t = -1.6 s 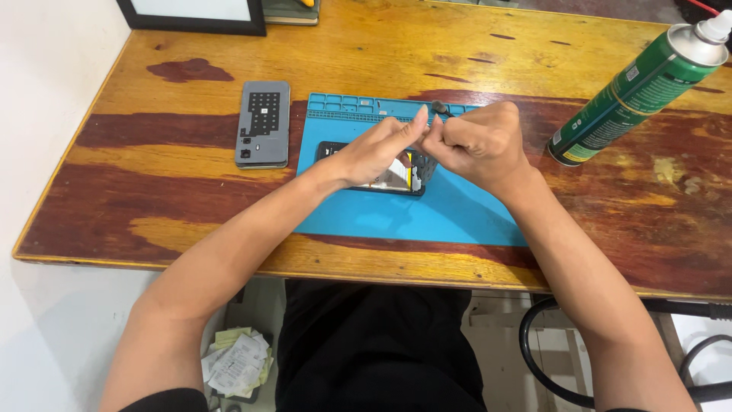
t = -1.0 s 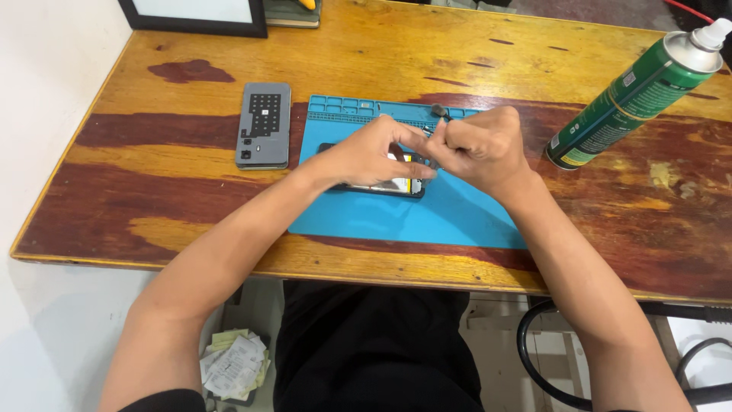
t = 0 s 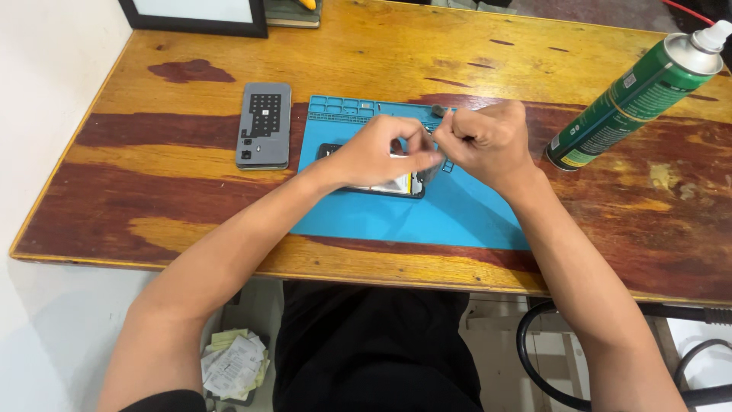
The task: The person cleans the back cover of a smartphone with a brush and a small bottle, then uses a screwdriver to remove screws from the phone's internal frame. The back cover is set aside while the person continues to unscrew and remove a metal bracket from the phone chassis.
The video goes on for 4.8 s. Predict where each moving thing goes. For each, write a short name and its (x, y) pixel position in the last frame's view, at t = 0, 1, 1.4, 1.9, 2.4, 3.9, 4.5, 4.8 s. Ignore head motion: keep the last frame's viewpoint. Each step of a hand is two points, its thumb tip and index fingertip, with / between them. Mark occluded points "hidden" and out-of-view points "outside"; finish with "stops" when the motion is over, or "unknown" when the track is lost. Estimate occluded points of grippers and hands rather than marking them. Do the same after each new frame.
silver precision screwdriver: (437, 160) (437, 161) (434, 162) (437, 161) (435, 158) (440, 150) (411, 101) (398, 140)
black cleaning brush: (441, 112) (441, 112) (441, 112) (441, 112) (441, 112) (441, 112) (480, 141) (465, 124)
left hand: (439, 162)/(414, 161) (412, 103)/(410, 159) (421, 114)/(439, 144) (412, 119)/(443, 142) (427, 125)/(404, 168) (435, 169)/(430, 161) (407, 112)/(401, 108) (392, 133)/(380, 137)
right hand: (446, 112)/(474, 143) (442, 115)/(473, 147) (438, 121)/(468, 152) (442, 115)/(472, 146) (440, 114)/(474, 145) (442, 107)/(474, 138) (469, 131)/(482, 125) (471, 130)/(473, 126)

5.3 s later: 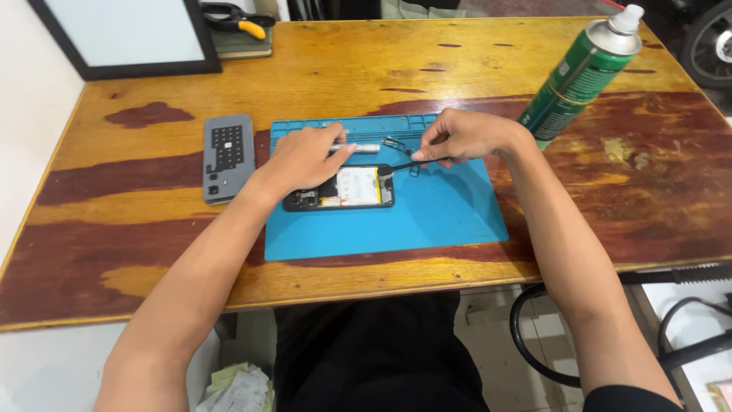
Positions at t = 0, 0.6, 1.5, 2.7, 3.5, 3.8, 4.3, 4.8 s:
silver precision screwdriver: (353, 148) (375, 145) (374, 146) (374, 144) (350, 136) (349, 137) (347, 135) (348, 131)
black cleaning brush: (419, 162) (438, 164) (433, 158) (440, 164) (393, 160) (413, 160) (384, 162) (351, 159)
left hand: (352, 150)/(340, 142) (376, 150)/(364, 141) (374, 151)/(363, 141) (372, 151)/(362, 141) (347, 140)/(341, 131) stops
right hand: (417, 160)/(432, 169) (437, 162)/(456, 173) (437, 164)/(455, 170) (437, 164)/(457, 173) (393, 159)/(410, 161) (412, 157)/(436, 159) (384, 159)/(405, 161) (349, 159)/(373, 165)

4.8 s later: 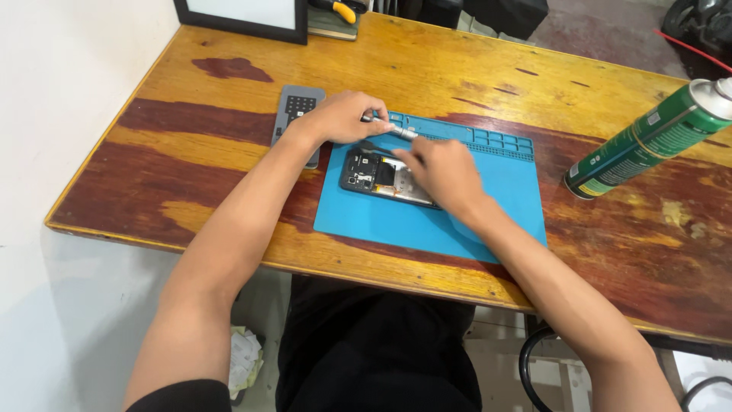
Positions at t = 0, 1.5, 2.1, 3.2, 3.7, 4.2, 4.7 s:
silver precision screwdriver: (391, 127) (394, 127) (394, 126) (435, 147) (485, 123) (494, 112) (493, 113)
black cleaning brush: (395, 154) (406, 179) (455, 172) hidden (519, 156) stops
opened black smartphone: (391, 180) (391, 180) (391, 180) (391, 180) (402, 180) (396, 168) (417, 183)
left hand: (390, 131)/(384, 123) (393, 130)/(381, 126) (393, 124)/(381, 126) (439, 157)/(435, 143) (411, 214)/(424, 145) (411, 198)/(417, 139) (420, 185)/(431, 173)
right hand: (392, 154)/(414, 164) (394, 183)/(422, 186) (444, 165)/(466, 169) (443, 164)/(446, 150) (495, 132)/(497, 123) (503, 120)/(505, 113) (500, 122)/(504, 114)

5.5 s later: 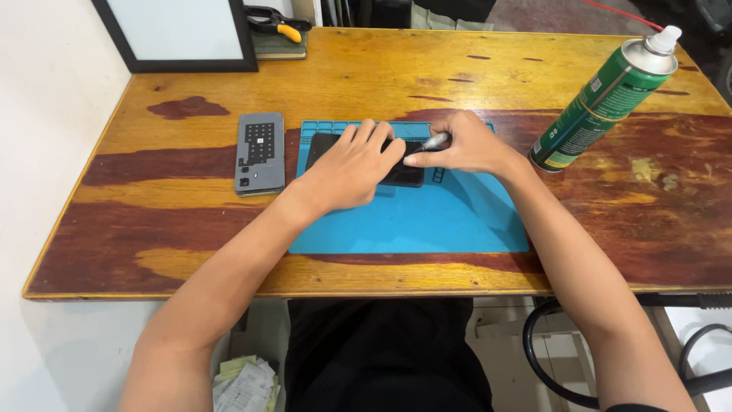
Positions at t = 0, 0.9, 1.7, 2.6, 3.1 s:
silver precision screwdriver: (432, 143) (432, 126) (416, 160) (385, 189) (397, 182)
opened black smartphone: (366, 160) (356, 155) (327, 150) (329, 156) (330, 156)
left hand: (367, 168)/(391, 150) (362, 160)/(388, 141) (338, 156)/(367, 129) (343, 162)/(365, 146) (345, 164)/(364, 147)
right hand: (414, 159)/(454, 152) (407, 140)/(453, 144) (400, 154)/(408, 144) (384, 179)/(386, 169) (387, 160)/(388, 152)

